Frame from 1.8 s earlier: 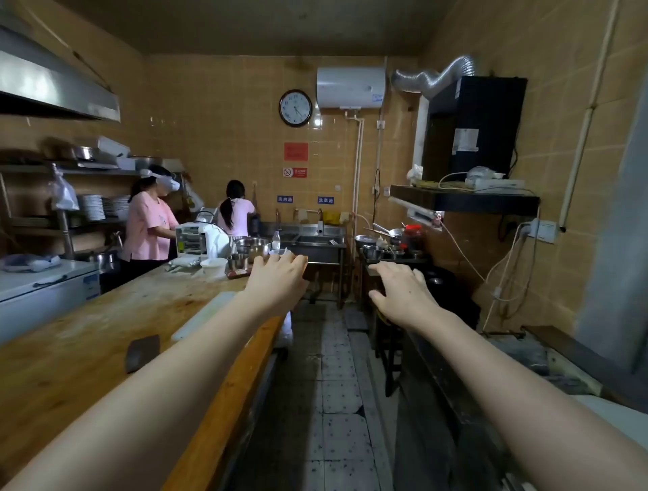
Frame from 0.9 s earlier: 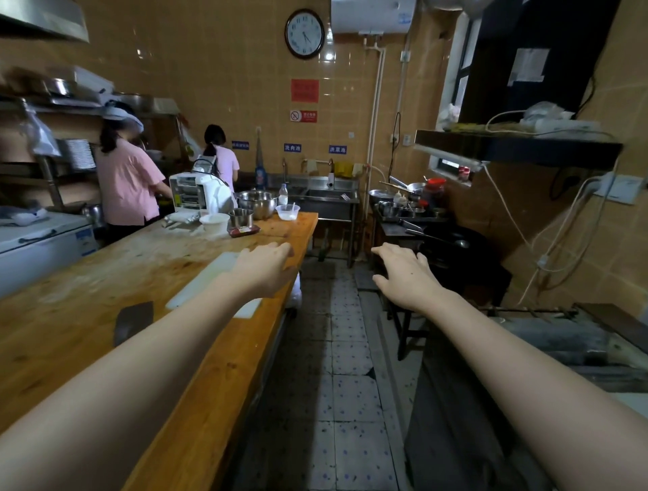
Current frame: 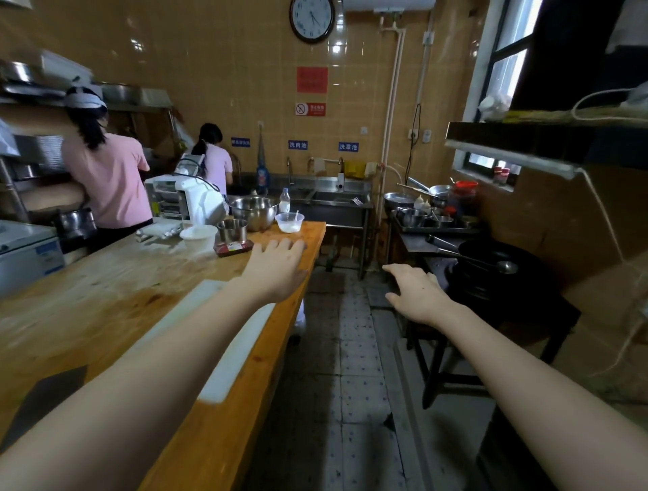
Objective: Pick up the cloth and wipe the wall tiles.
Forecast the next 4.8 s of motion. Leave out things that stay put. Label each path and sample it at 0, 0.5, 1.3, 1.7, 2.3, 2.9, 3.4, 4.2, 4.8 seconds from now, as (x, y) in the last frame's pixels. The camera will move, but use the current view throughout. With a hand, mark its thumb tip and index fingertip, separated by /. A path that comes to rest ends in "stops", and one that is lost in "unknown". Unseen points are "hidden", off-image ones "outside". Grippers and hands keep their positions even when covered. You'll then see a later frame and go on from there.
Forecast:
grey cloth: (357, 201) (357, 201) (357, 201) (357, 201) (357, 201) (357, 201) (352, 200) (378, 185) (410, 187)
left hand: (308, 267)/(303, 243) (353, 189)/(351, 177) (348, 173)/(347, 168) (345, 172)/(345, 167) (346, 177)/(345, 174) (346, 186)/(346, 185) (346, 191)/(346, 191) (368, 181)/(371, 180) (401, 182)/(405, 180)
right hand: (386, 291)/(383, 263) (382, 198)/(380, 191) (373, 179)/(373, 174) (371, 178)/(371, 175) (366, 181)/(365, 179) (358, 193)/(358, 191) (352, 201)/(354, 200) (379, 186)/(380, 184) (407, 187)/(411, 184)

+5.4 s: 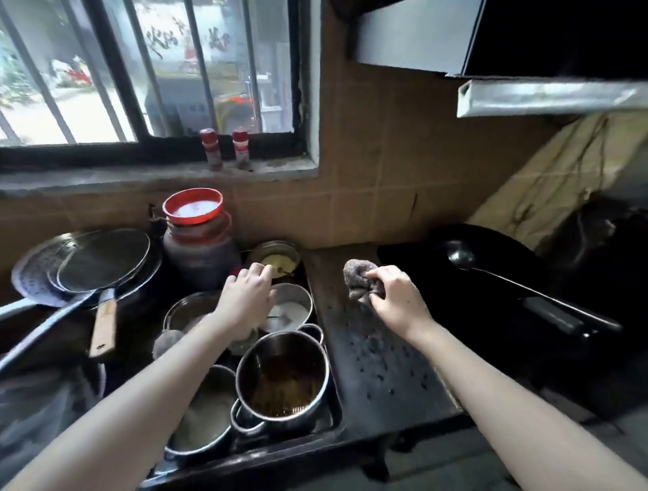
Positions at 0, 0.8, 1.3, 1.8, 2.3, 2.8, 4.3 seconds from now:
grey cloth: (360, 278) (485, 223) (471, 206) (442, 188) (414, 147) (406, 195) (426, 179)
left hand: (278, 289)/(271, 271) (436, 225)/(426, 211) (428, 204)/(416, 193) (429, 210)/(415, 196) (427, 211)/(412, 199) (419, 216)/(407, 210) (429, 226)/(418, 221)
right hand: (373, 297)/(367, 277) (503, 230)/(491, 217) (480, 207)/(471, 198) (455, 193)/(443, 186) (437, 147)/(420, 146) (424, 194)/(418, 197) (452, 178)/(434, 177)

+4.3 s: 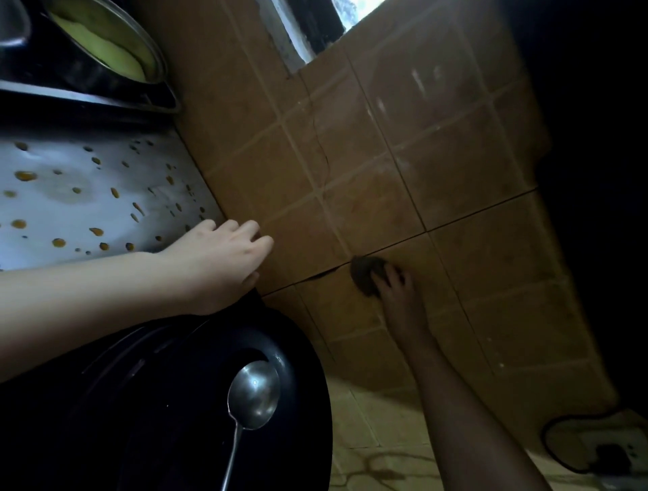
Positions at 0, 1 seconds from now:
grey cloth: (369, 274) (322, 251)
left hand: (269, 266)/(272, 244) (273, 280)/(273, 256)
right hand: (386, 310)/(376, 279) (338, 263)/(334, 249)

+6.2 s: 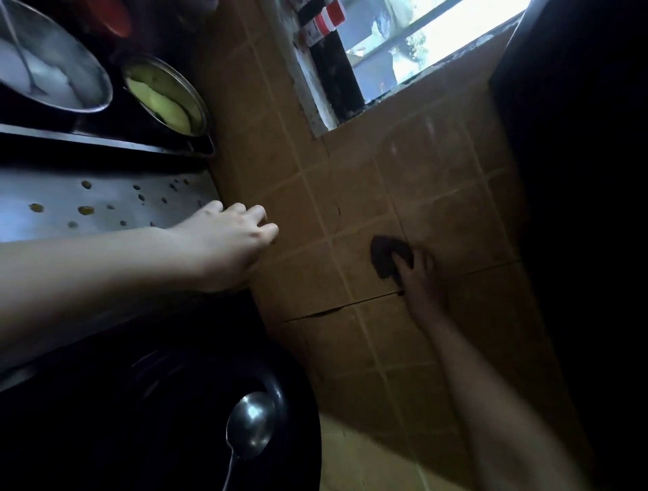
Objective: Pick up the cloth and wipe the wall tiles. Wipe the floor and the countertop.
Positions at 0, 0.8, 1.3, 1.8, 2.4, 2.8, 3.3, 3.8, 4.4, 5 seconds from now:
grey cloth: (390, 257) (450, 351) (438, 410) (423, 487) outside outside outside outside outside outside
left hand: (269, 253)/(271, 235) (305, 360)/(312, 328) (299, 396)/(308, 354) outside/(325, 449) outside outside outside outside outside outside
right hand: (405, 284)/(396, 254) (439, 361)/(458, 342) unknown

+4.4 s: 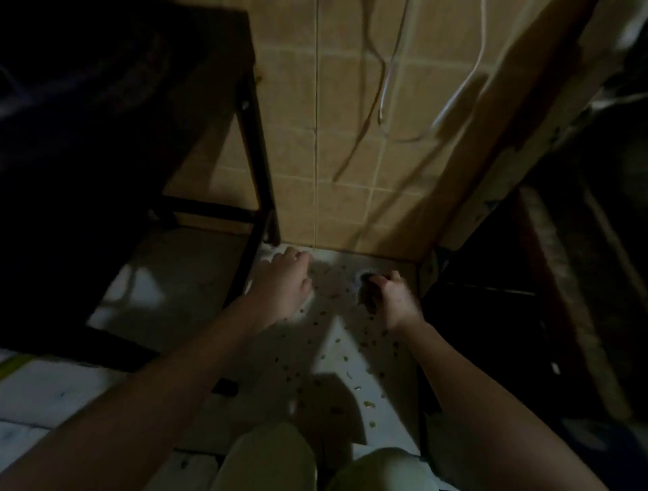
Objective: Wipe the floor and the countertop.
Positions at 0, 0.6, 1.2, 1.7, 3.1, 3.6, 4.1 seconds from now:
grey cloth: (369, 289) (343, 292) (309, 269) (354, 269) (398, 290) (323, 292) (378, 306)
left hand: (311, 274)/(311, 258) (306, 301)/(306, 287) (290, 298)/(289, 288) (293, 299)/(294, 286) (303, 303)/(306, 293) unknown
right hand: (376, 297)/(368, 278) (350, 298)/(347, 287) (316, 276)/(313, 265) (358, 275)/(358, 267) (398, 300)/(402, 294) (329, 301)/(328, 293) (380, 315)/(381, 309)

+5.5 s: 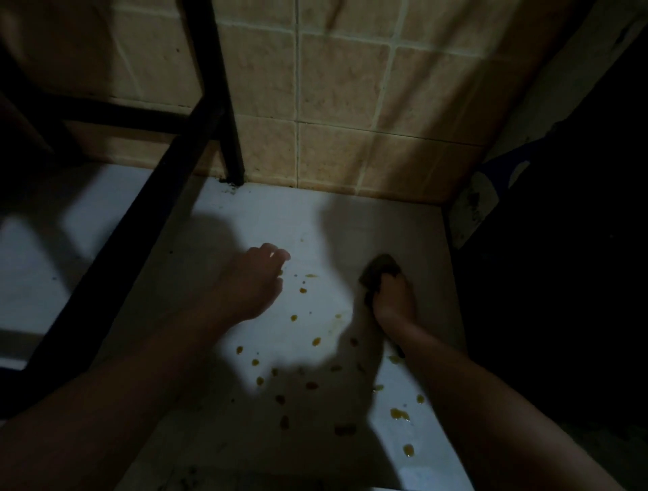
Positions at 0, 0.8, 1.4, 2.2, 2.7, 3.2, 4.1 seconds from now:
grey cloth: (378, 273) (324, 247) (268, 269) (273, 257) (285, 280) (259, 297) (394, 341)
left hand: (281, 276)/(287, 252) (232, 272)/(226, 253) (228, 307)/(227, 287) (201, 349)/(205, 335) (208, 350)/(213, 330) (205, 347)/(205, 330) (302, 324)/(307, 303)
right hand: (381, 289)/(382, 281) (333, 257)/(332, 248) (284, 288)/(275, 267) (280, 273)/(275, 257) (299, 288)/(290, 277) (272, 317)/(263, 305) (405, 362)/(399, 340)

